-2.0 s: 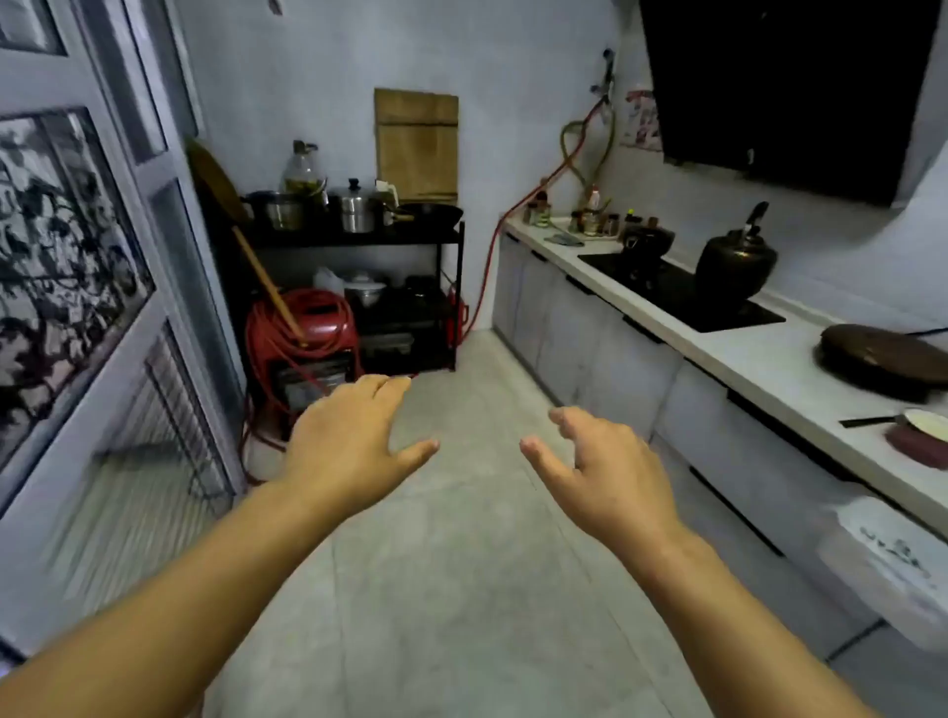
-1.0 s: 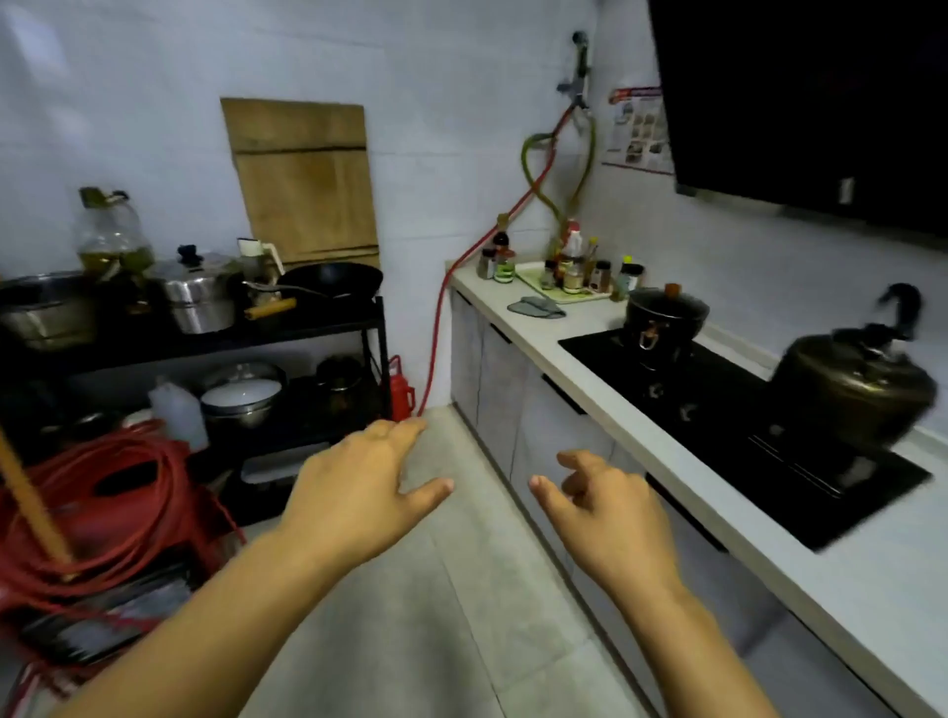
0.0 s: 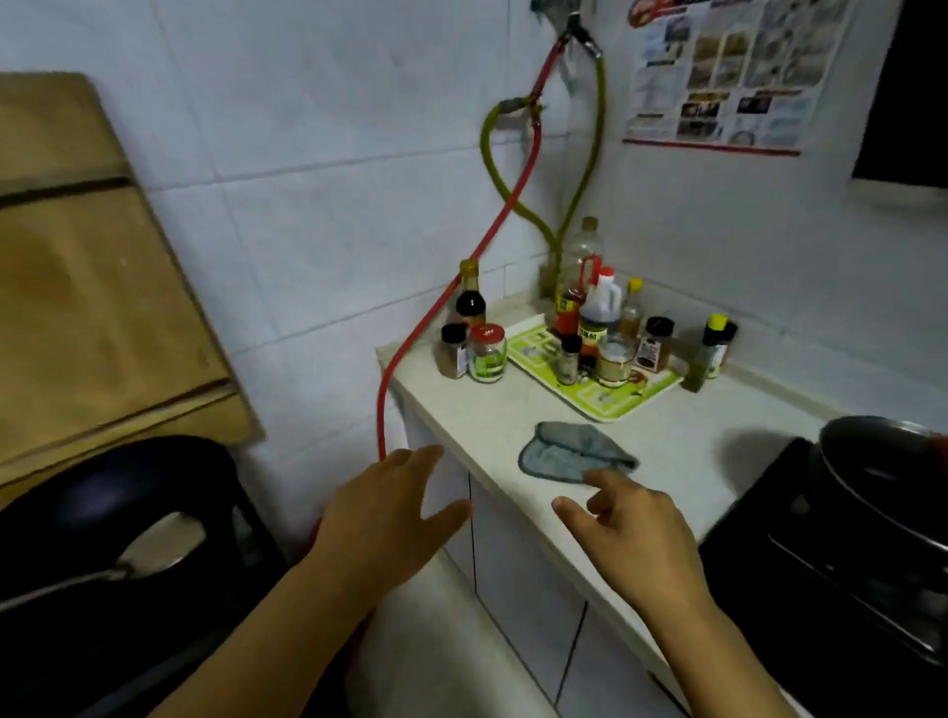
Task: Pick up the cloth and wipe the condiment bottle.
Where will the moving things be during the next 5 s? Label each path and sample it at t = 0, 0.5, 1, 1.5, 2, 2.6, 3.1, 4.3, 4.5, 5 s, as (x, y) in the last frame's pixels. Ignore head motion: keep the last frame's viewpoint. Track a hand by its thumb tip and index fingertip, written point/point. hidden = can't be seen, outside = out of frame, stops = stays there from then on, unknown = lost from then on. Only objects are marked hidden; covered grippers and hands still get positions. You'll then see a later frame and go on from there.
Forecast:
grey-blue cloth: (573, 452) (573, 452) (573, 452) (573, 452) (564, 451) (571, 436) (526, 369) (539, 368) (547, 368) (567, 381)
glass jar with red lid: (487, 352) (487, 352) (492, 347) (492, 366) (535, 378) (539, 402) (521, 392) (528, 396) (531, 396) (546, 404)
left hand: (480, 491)/(451, 428) (462, 321)/(458, 306) (492, 327)/(496, 308) (494, 349)/(508, 331) (532, 353)/(554, 343) (535, 385)/(562, 350) (525, 379)/(545, 355) (519, 382)/(543, 352) (520, 382)/(544, 353) (525, 387)/(555, 360)
right hand: (551, 494)/(571, 470) (470, 327)/(490, 319) (491, 317)/(510, 315) (535, 379)/(556, 379) (547, 418)/(584, 413) (574, 430)/(582, 410) (524, 369)/(533, 349) (534, 370)/(535, 354) (540, 366)/(542, 355) (560, 372)/(577, 357)

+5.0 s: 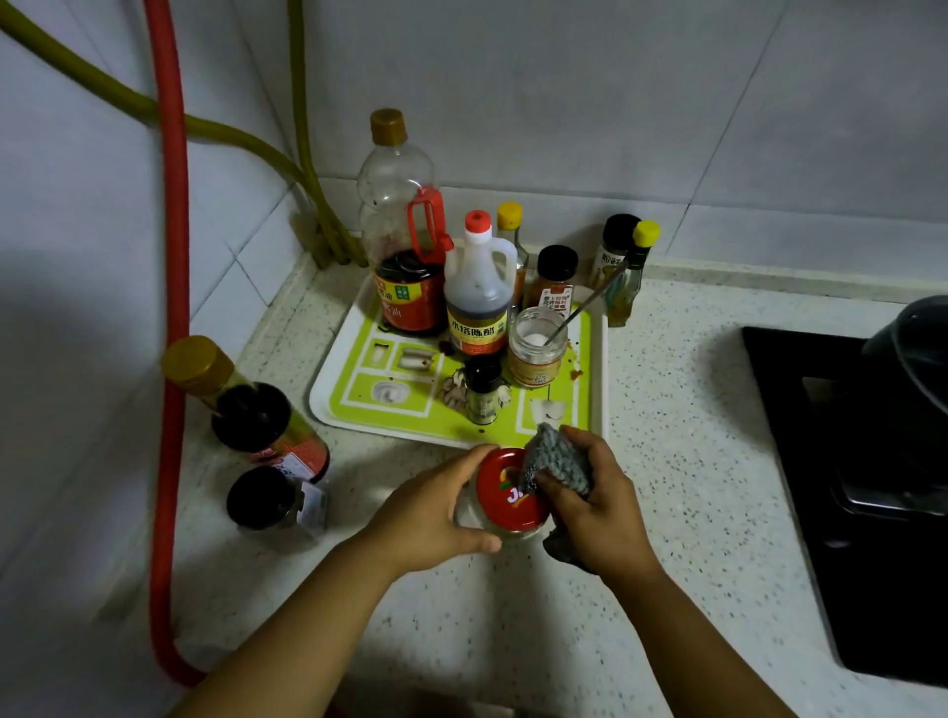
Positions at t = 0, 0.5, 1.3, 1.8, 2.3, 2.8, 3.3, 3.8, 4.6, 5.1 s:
grey-blue cloth: (555, 474) (547, 485) (540, 496) (513, 502) (541, 473) (536, 470) (541, 487) (563, 479) (514, 517) (536, 507)
glass jar with red lid: (508, 494) (484, 498) (471, 491) (457, 484) (466, 429) (465, 429) (476, 461) (487, 467) (475, 472) (468, 462)
left hand: (511, 546)/(502, 439) (488, 552)/(506, 433) (490, 549)/(469, 426) (480, 523)/(475, 420) (476, 468)/(455, 370) (502, 483)/(470, 383) (473, 515)/(514, 420) (481, 524)/(503, 420) (504, 518)/(487, 437) (487, 446)/(433, 434)
right hand: (540, 470)/(554, 429) (522, 499)/(527, 451) (522, 519)/(523, 471) (498, 531)/(498, 449) (514, 508)/(528, 408) (496, 510)/(512, 393) (497, 513)/(510, 391) (529, 511)/(536, 406) (474, 542)/(505, 423) (513, 528)/(523, 423)

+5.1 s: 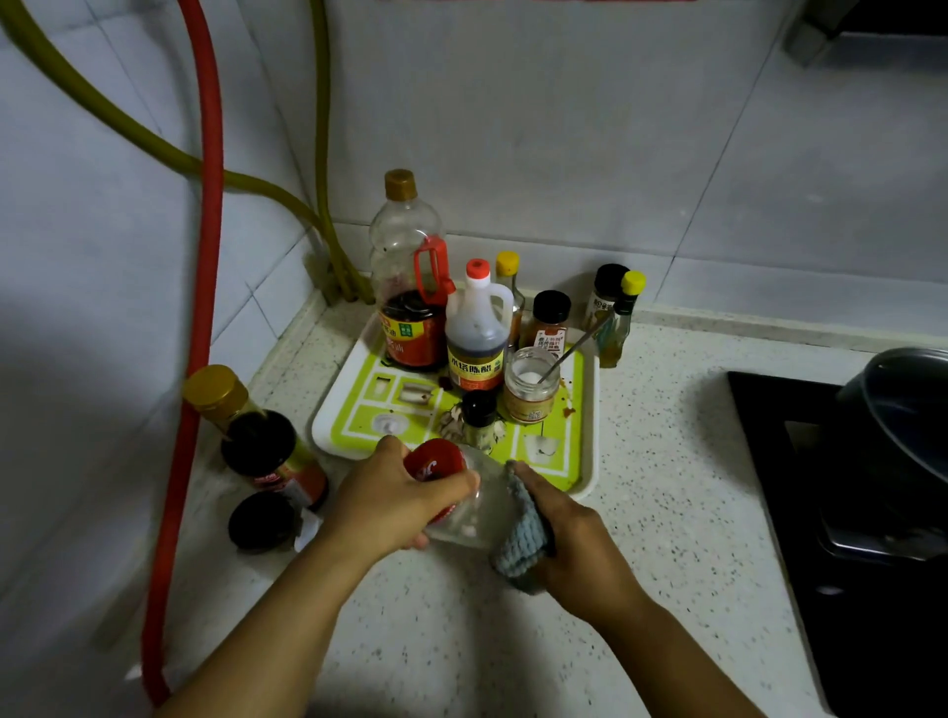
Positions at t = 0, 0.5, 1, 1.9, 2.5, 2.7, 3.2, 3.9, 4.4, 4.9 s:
grey-blue cloth: (523, 533) (512, 513) (545, 548) (728, 560) (599, 511) (466, 519) (353, 529) (340, 497) (463, 487) (479, 486)
glass jar with red lid: (462, 493) (463, 489) (488, 485) (654, 533) stops
spice jar with black lid: (274, 526) (274, 526) (274, 526) (274, 526) (274, 526) (274, 526) (273, 524) (318, 515) (395, 484) (412, 466)
left hand: (480, 476)/(429, 464) (463, 457)/(428, 460) (490, 520)/(444, 470) (683, 566)/(674, 475) (544, 499)/(540, 457) (413, 509)/(404, 482) (298, 539)/(269, 497) (362, 532)/(254, 430) (421, 515)/(340, 387) (435, 480)/(397, 398)
right hand: (503, 558)/(514, 456) (482, 543)/(498, 437) (549, 529)/(547, 518) (719, 567)/(720, 520) (583, 503)/(585, 440) (448, 517)/(437, 452) (338, 532)/(325, 474) (337, 514)/(308, 455) (459, 490)/(424, 468) (485, 507)/(465, 437)

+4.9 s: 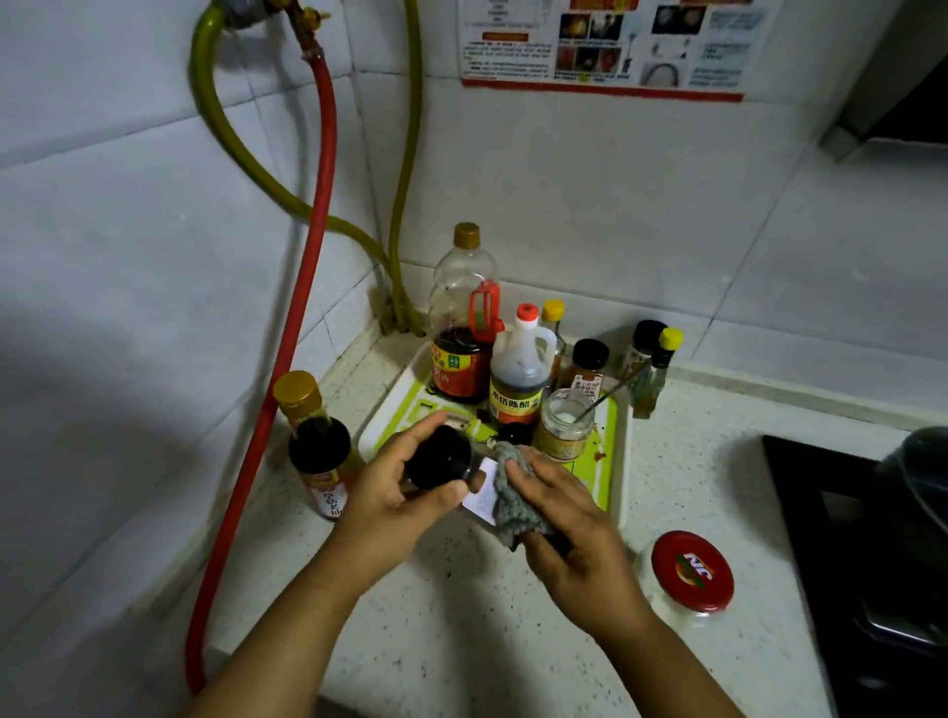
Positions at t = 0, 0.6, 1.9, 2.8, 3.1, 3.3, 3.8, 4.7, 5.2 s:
grey-blue cloth: (518, 500) (520, 472) (536, 509) (526, 499) (512, 478) (511, 472) (560, 561) (690, 560) (785, 621)
spice jar with black lid: (462, 474) (457, 469) (476, 483) (464, 475) (468, 480) (461, 483) (470, 477) (606, 462) (728, 486)
left hand: (482, 488)/(456, 412) (451, 456)/(432, 424) (471, 454)/(464, 457) (450, 432)/(440, 438) (459, 428)/(459, 459) (458, 434)/(463, 468) (447, 436)/(440, 451) (619, 470)/(596, 408) (747, 509)/(742, 446)
right hand: (522, 521)/(510, 454) (504, 514)/(491, 464) (524, 511)/(507, 461) (510, 514)/(501, 478) (494, 500)/(486, 471) (480, 509)/(472, 482) (552, 536)/(535, 518) (678, 514)/(686, 505) (776, 538)/(791, 507)

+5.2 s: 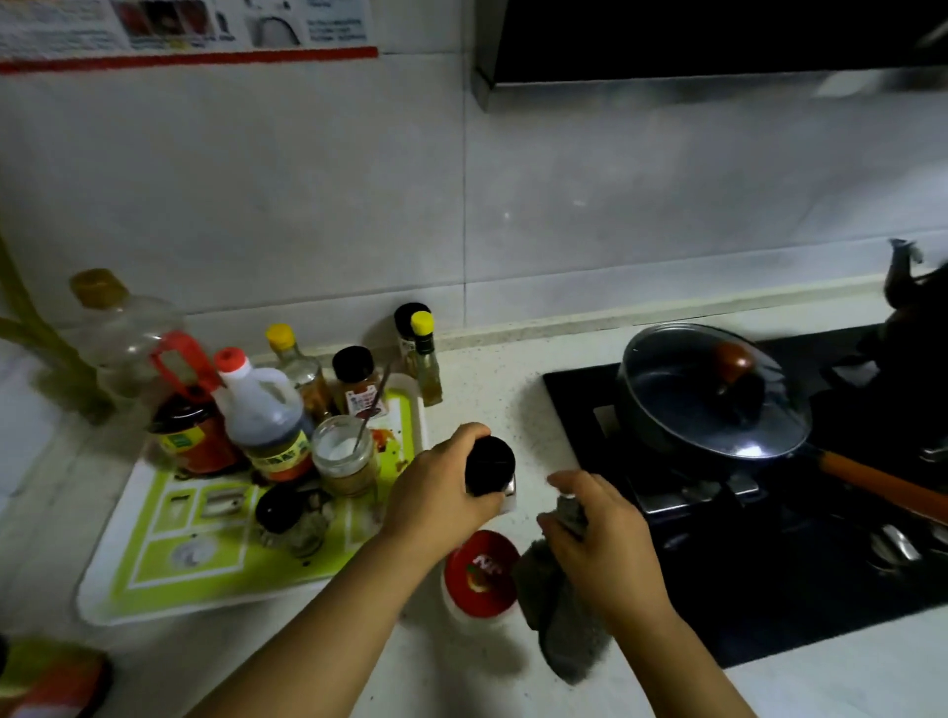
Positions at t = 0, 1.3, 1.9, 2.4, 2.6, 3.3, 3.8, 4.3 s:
grey-blue cloth: (560, 592) (374, 605) (204, 686) (103, 694) (117, 679) (18, 621) (153, 656) (206, 667)
spice jar with black lid: (492, 472) (515, 503) stops
dark sauce bottle with gold cap: (44, 681) (44, 681) (44, 681) outside outside (123, 625) (159, 642) (81, 627)
left hand: (511, 490)/(492, 426) (302, 558)/(294, 522) (85, 711)/(65, 689) (33, 673)/outside (34, 676)/outside (133, 682)/(73, 595) (172, 715)/(113, 614) outside/(55, 602)
right hand: (538, 510)/(542, 472) (309, 546)/(313, 498) (161, 658)/(152, 610) (72, 695)/(77, 646) (89, 664)/(76, 649) outside (149, 667)/(69, 601) (190, 685)/(139, 600)

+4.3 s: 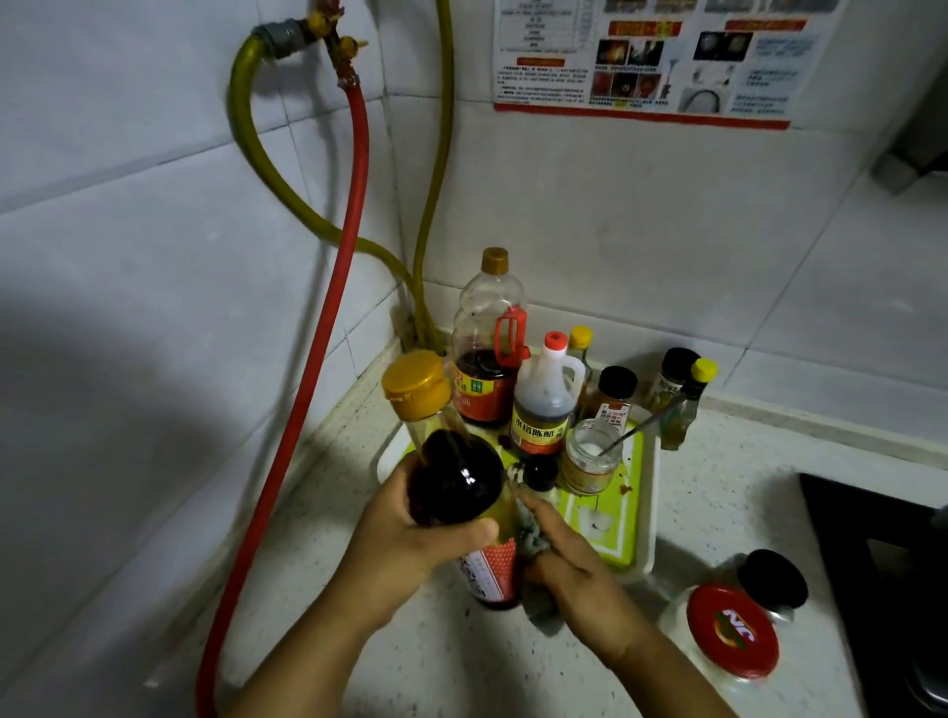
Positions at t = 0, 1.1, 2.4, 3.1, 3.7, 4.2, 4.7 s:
grey-blue cloth: (533, 555) (543, 556) (537, 540) (534, 542) (556, 545) (544, 517) (568, 559)
dark sauce bottle with gold cap: (459, 481) (465, 491) (488, 481) (472, 474) (490, 455) (485, 441) (501, 478)
left hand: (498, 538)/(475, 455) (498, 470)/(485, 441) (511, 469)/(502, 441) (474, 433)/(469, 434) (527, 490)/(504, 423) (515, 435)/(484, 397) (511, 488)/(502, 435)
right hand: (526, 561)/(496, 483) (487, 599)/(501, 482) (493, 571)/(532, 466) (499, 570)/(531, 472) (522, 569)/(538, 465) (507, 550)/(526, 443) (523, 599)/(530, 484)

